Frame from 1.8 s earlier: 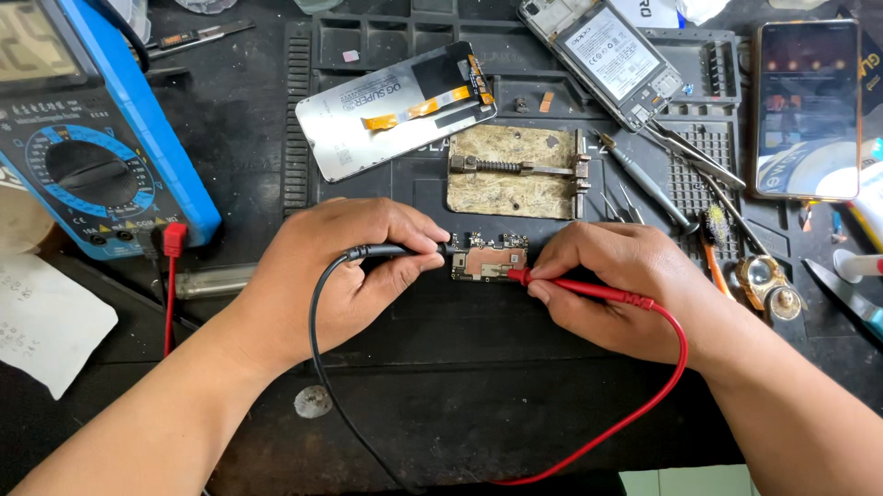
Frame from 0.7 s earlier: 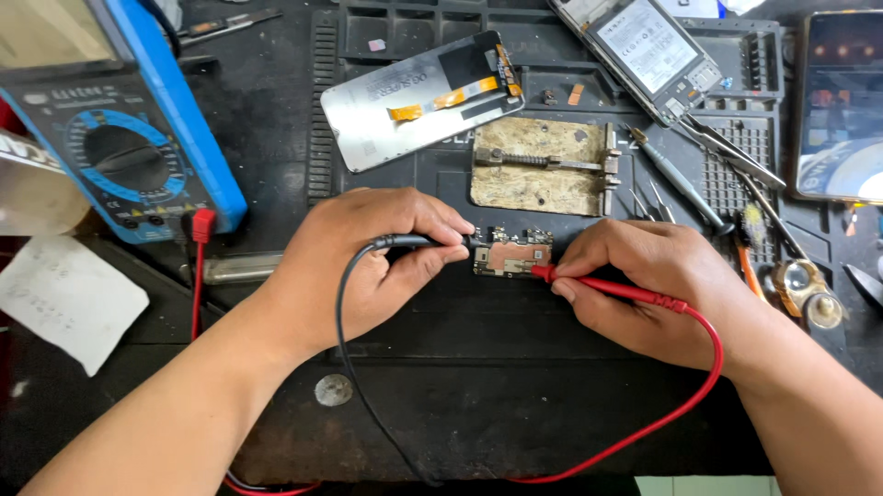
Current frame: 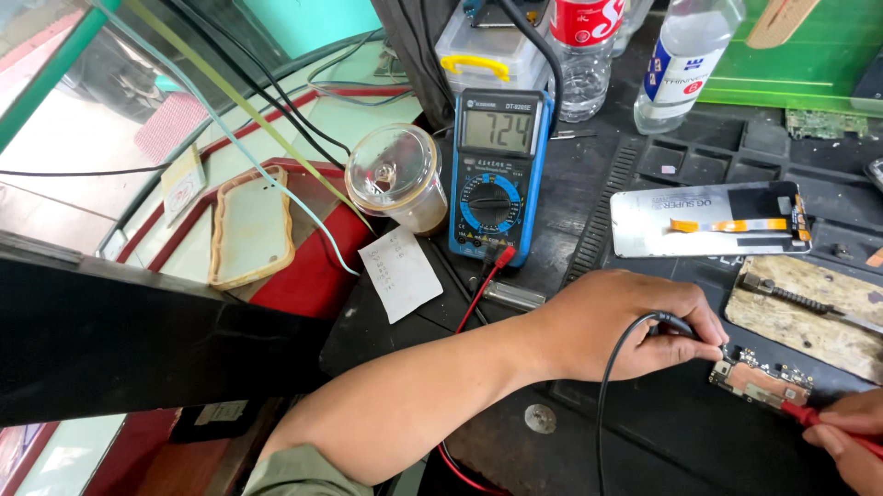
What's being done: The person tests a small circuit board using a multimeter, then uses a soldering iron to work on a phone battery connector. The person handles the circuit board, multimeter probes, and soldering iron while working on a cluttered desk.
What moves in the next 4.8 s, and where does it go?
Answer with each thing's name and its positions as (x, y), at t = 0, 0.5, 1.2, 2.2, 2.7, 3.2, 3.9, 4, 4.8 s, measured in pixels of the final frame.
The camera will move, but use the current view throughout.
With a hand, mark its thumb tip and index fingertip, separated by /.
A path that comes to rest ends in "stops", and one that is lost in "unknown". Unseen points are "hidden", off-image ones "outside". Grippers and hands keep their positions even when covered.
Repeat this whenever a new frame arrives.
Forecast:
black multimeter probe: (679, 324) (680, 324) (689, 328) (708, 330) (705, 332) (702, 327) (711, 335) stops
red multimeter probe: (842, 431) (850, 437) outside outside outside (809, 410) outside outside outside
left hand: (706, 361)/(712, 352) (709, 360)/(712, 350) (724, 359)/(718, 353) (747, 355)/(745, 353) (743, 359)/(742, 352) (721, 349)/(733, 341) (748, 358)/(749, 358) stops
right hand: (823, 471)/(785, 424) (817, 439)/(822, 428) (827, 440)/(834, 436) (827, 439)/(832, 434) (818, 448)/(817, 433) (796, 396)/(789, 388) (840, 441)/(849, 438) (840, 440)/(849, 437) (862, 434)/(867, 433)

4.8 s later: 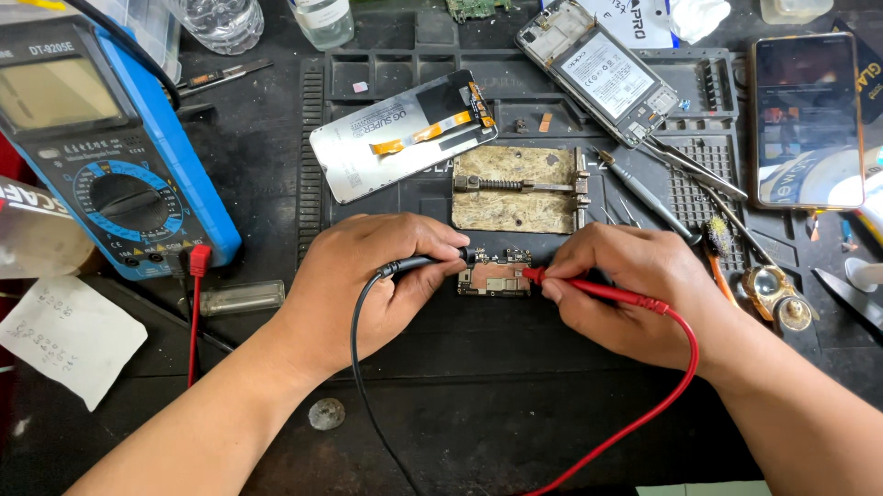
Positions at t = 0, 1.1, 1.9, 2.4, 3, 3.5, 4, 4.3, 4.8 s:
right hand: (556, 294)/(558, 291) (565, 278)/(573, 269) (570, 281)/(571, 275) (574, 283)/(570, 280) (576, 284)/(570, 282) (565, 286)/(564, 283) (563, 285)/(571, 276) (561, 298)/(566, 297) (561, 309)/(560, 309)

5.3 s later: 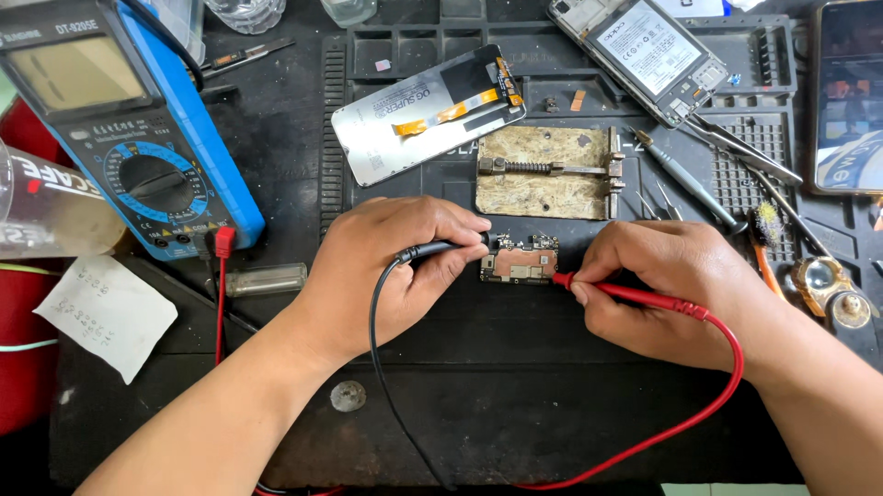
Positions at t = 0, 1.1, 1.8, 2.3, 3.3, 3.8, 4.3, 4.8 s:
black multimeter probe: (436, 247) (368, 252) (414, 254) (470, 259) (487, 265) (486, 264) (486, 265) (492, 259)
red multimeter probe: (625, 292) (630, 218) (642, 235) (601, 334) (600, 330) (600, 331) (609, 328) (621, 320)
left hand: (479, 255)/(475, 254) (399, 233)/(406, 286) (481, 263)/(469, 254) (524, 267)/(521, 268) (517, 271)/(524, 271) stops
right hand: (586, 297)/(589, 297) (559, 296)/(572, 237) (654, 272)/(619, 210) (580, 330)/(595, 326) (578, 323)/(592, 326) (578, 325)/(593, 325) (587, 328)/(595, 315) (593, 330)/(605, 312)

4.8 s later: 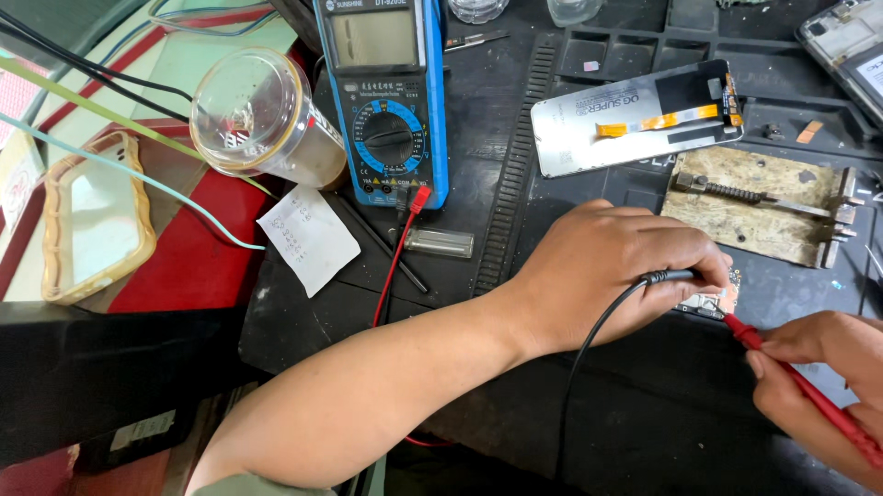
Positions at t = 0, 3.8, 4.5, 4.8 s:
left hand: (701, 291)/(715, 291) (735, 302)/(745, 293) (702, 296)/(718, 292) (708, 294)/(721, 292)
right hand: (756, 383)/(776, 368) (766, 382)/(775, 361) (774, 368)/(788, 373) (773, 369)/(787, 370)

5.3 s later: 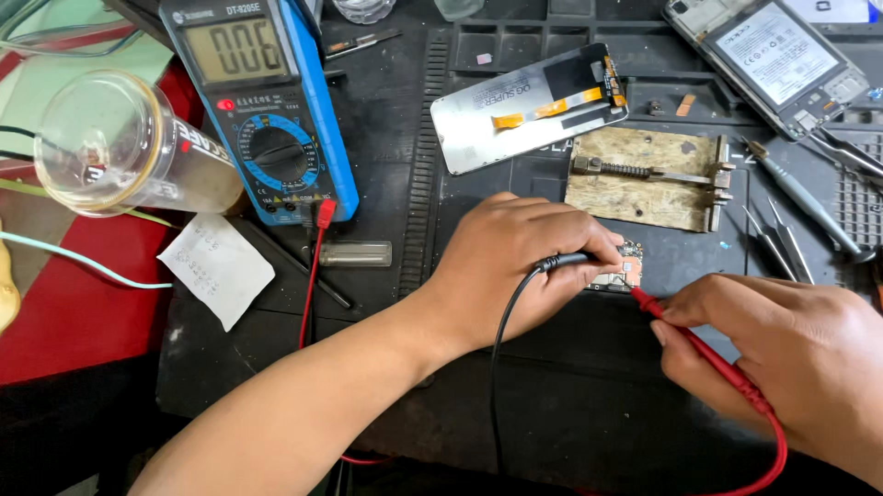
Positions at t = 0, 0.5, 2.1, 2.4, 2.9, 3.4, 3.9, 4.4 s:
black multimeter probe: (574, 258) (574, 262) (576, 255) (562, 243) (557, 232) (560, 244) stops
red multimeter probe: (695, 344) (692, 341) (692, 316) (695, 336) (698, 336) (697, 334) (698, 335) (696, 341)
left hand: (606, 276)/(612, 270) (611, 274)/(619, 275) (597, 269)/(619, 261) (605, 262)/(607, 257) (602, 256)/(588, 238) (598, 259)/(595, 256) (607, 262)/(598, 259) (603, 264)/(587, 261)
right hand: (663, 340)/(680, 326) (671, 333)/(687, 335) (673, 324)/(671, 301) (667, 334)/(681, 329) (668, 333)/(685, 325) (671, 327)/(685, 325) (672, 326)/(686, 327) (658, 334)/(673, 321)

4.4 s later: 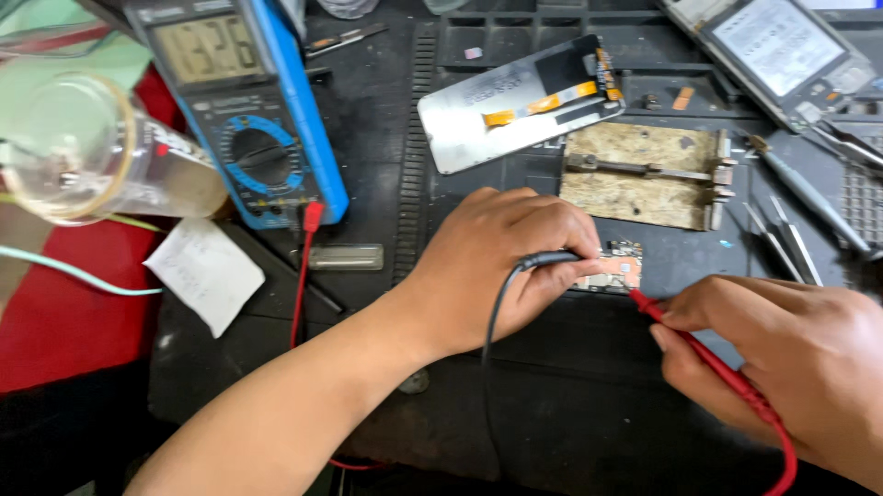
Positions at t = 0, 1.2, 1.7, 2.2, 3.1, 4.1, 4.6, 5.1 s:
black multimeter probe: (555, 258) (564, 255) (564, 246) (579, 261) (587, 256) (595, 291) (610, 277) (605, 262)
red multimeter probe: (701, 353) (712, 345) (722, 351) (735, 358) (698, 340) (706, 345) (707, 341) (709, 338)
left hand: (599, 273)/(583, 270) (603, 274)/(594, 266) (595, 273)/(594, 257) (614, 279)/(615, 278) (639, 274)/(633, 263) (623, 271)/(626, 264) (606, 269)/(605, 259) (638, 276)/(635, 270)
right hand: (661, 344)/(677, 331) (679, 347)/(691, 333) unknown

